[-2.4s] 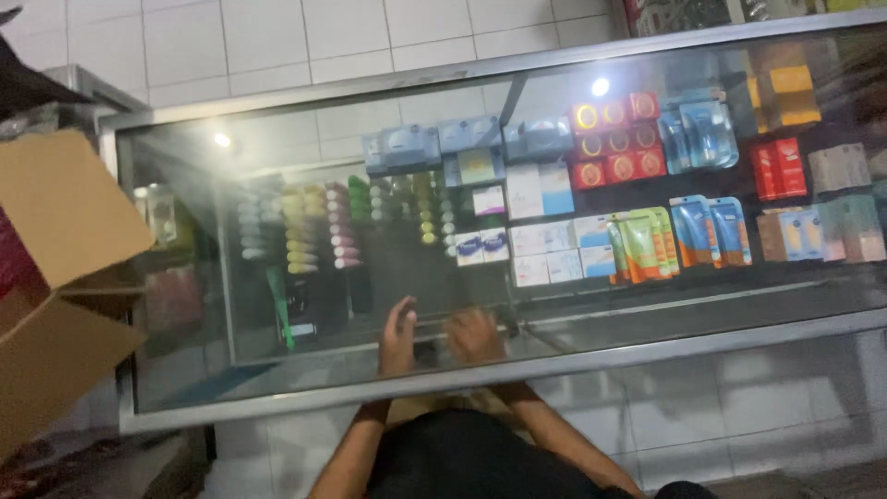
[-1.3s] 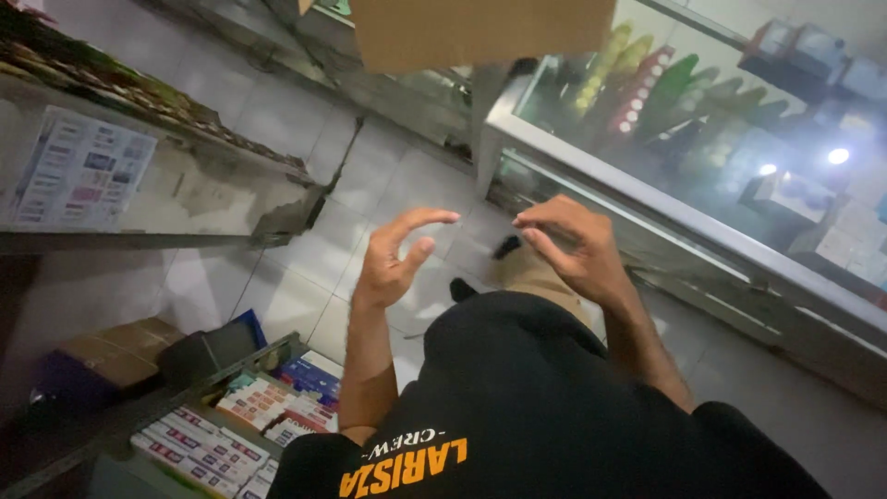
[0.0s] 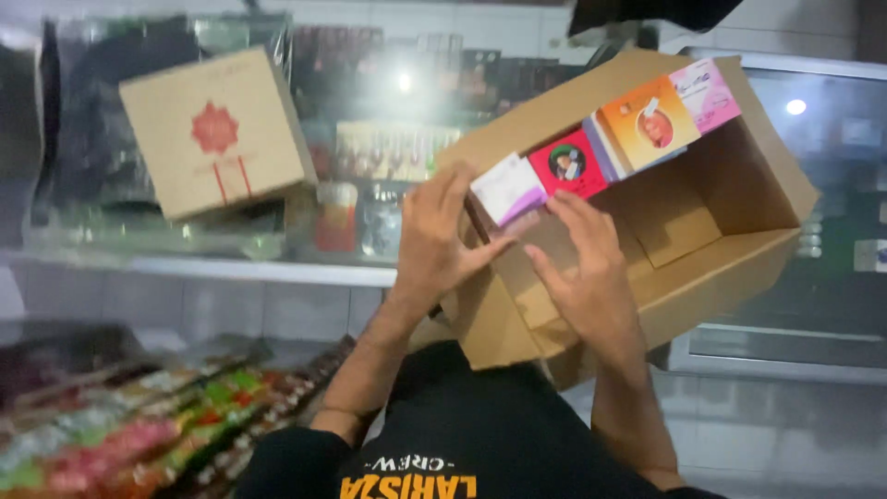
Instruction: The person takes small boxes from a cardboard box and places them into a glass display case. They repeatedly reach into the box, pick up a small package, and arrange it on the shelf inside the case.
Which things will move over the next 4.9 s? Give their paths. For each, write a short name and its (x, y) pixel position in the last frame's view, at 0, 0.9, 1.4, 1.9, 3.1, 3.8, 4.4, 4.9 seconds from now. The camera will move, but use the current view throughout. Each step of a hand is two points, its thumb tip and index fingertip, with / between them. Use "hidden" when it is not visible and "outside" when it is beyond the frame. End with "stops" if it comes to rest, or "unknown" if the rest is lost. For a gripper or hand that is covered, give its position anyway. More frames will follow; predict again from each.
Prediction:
small white and purple box: (507, 189) (653, 392) outside (821, 355) outside outside outside outside
left hand: (516, 238)/(475, 166) (608, 429)/(633, 368) outside/(802, 467) (803, 375)/(773, 364) (882, 217)/(864, 215) outside/(859, 206) outside/(859, 206) outside/(839, 203)
right hand: (528, 246)/(548, 198) (645, 401)/(663, 357) outside/(840, 491) (846, 400)/(869, 387) outside outside outside outside

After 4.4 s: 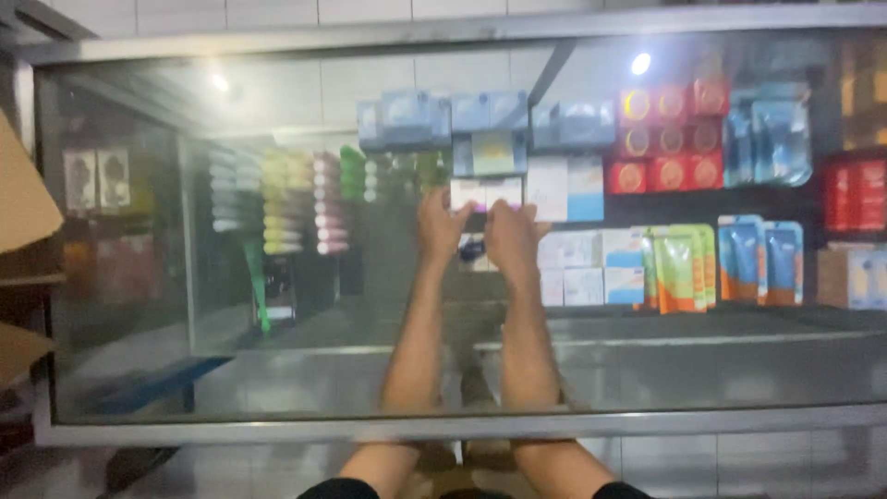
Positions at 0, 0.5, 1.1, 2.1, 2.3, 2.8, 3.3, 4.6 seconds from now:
left hand: (475, 203)/(449, 190) (467, 197)/(439, 189) (403, 387)/(406, 367) outside outside outside outside outside
right hand: (494, 224)/(492, 225) (487, 217)/(487, 206) (444, 413)/(435, 384) outside outside outside outside outside

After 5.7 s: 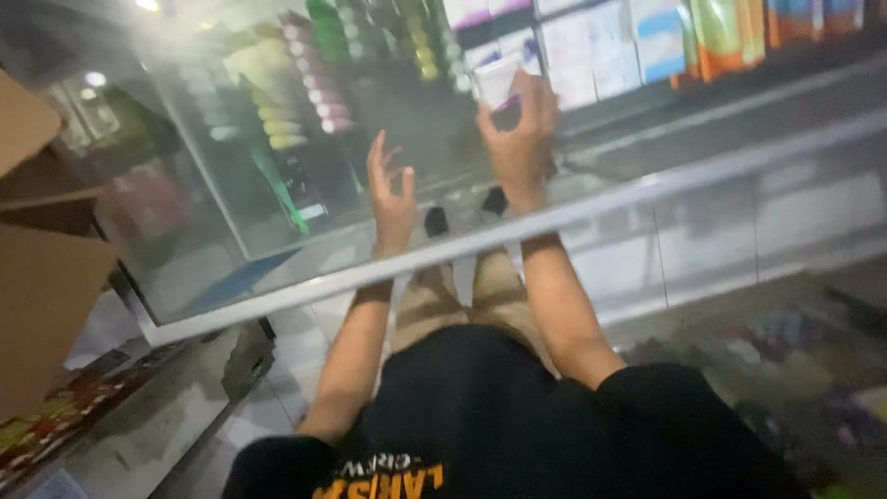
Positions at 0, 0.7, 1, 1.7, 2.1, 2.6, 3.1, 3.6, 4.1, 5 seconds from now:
small white and purple box: (502, 83) outside outside outside outside outside outside outside outside (484, 1)
left hand: (406, 167)/(380, 137) (411, 99)/(387, 78) (430, 65)/(412, 41) (466, 27)/outside (459, 28)/outside (461, 31)/outside (463, 36)/outside (460, 31)/outside (464, 32)/outside (460, 42)/(444, 3)
right hand: (485, 102)/(518, 68) (472, 18)/outside (477, 15)/outside (483, 8)/outside (485, 9)/outside (486, 5)/outside (478, 14)/outside (470, 12)/outside (467, 16)/outside (469, 23)/outside

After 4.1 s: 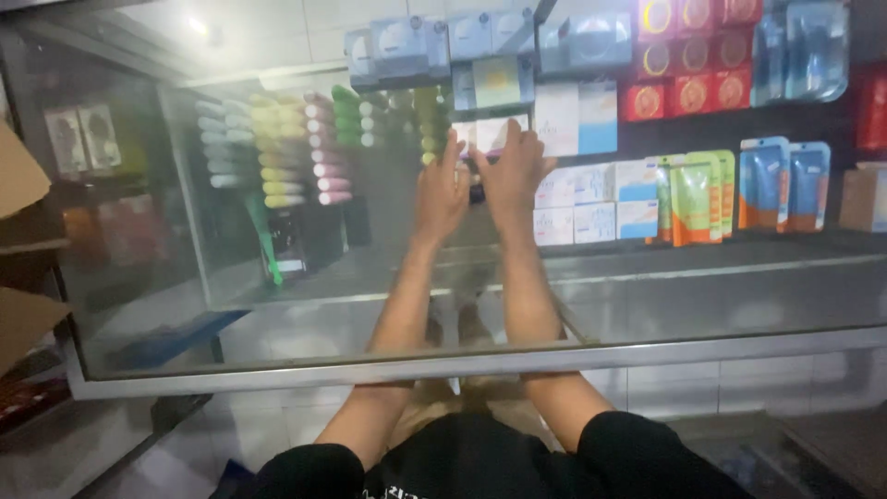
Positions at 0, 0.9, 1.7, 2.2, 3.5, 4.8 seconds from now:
small white and purple box: (496, 134) (489, 139) (533, 134) stops
left hand: (464, 168)/(455, 131) (459, 178)/(452, 140) (432, 349)/(428, 323) (304, 466)/(300, 450) outside outside
right hand: (471, 150)/(511, 125) (471, 160)/(507, 130) (440, 346)/(448, 339) (302, 454)/(298, 439) outside outside

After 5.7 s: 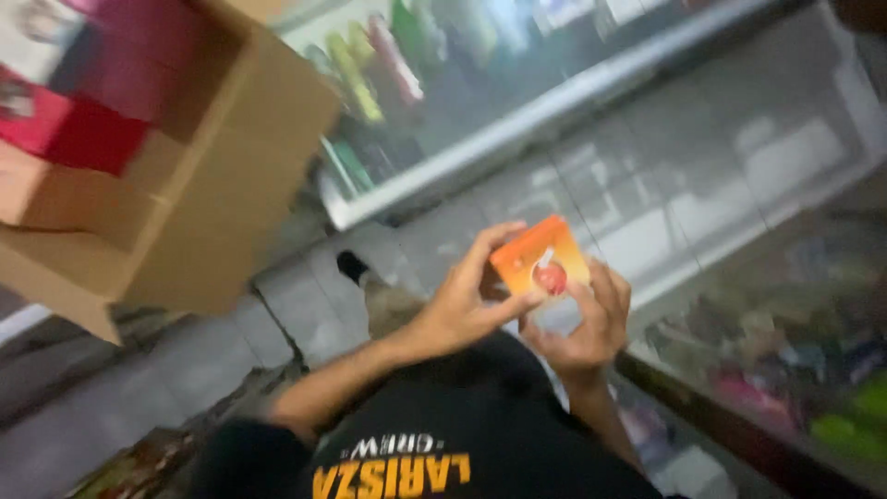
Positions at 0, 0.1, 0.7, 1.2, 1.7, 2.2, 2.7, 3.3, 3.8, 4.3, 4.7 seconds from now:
orange box with a face picture: (541, 262) (575, 251) (536, 152) (506, 28) outside outside outside outside outside outside outside
left hand: (531, 295)/(516, 222) (566, 292)/(551, 220) (538, 148)/(517, 134) (507, 37)/(481, 29) (504, 6)/outside outside outside outside outside outside outside
right hand: (521, 290)/(563, 282) (556, 286)/(599, 277) (533, 167)/(555, 144) (534, 61)/(530, 28) (518, 32)/outside (517, 1)/outside outside outside outside outside outside

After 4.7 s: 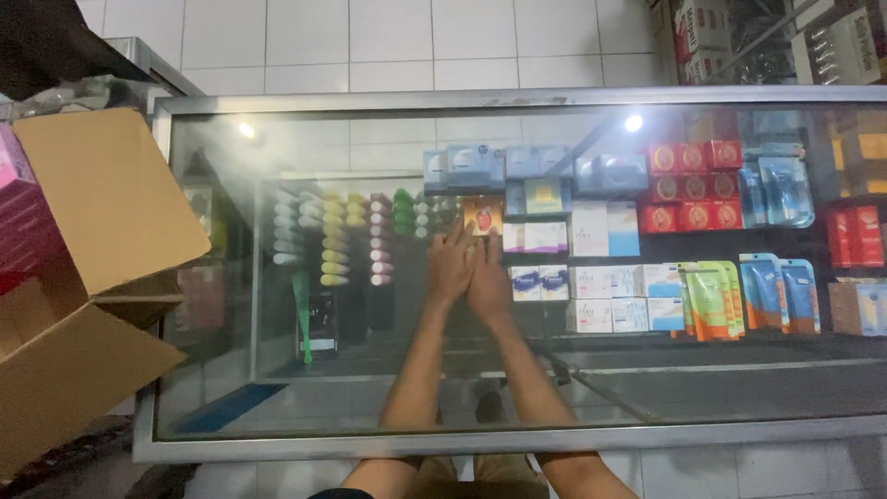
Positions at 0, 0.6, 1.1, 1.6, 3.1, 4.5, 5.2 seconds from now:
left hand: (471, 248)/(472, 221) (445, 360)/(461, 326) (439, 452)/(435, 437) outside outside outside outside
right hand: (471, 275)/(480, 240) (459, 370)/(461, 329) (441, 458)/(462, 448) outside outside outside outside

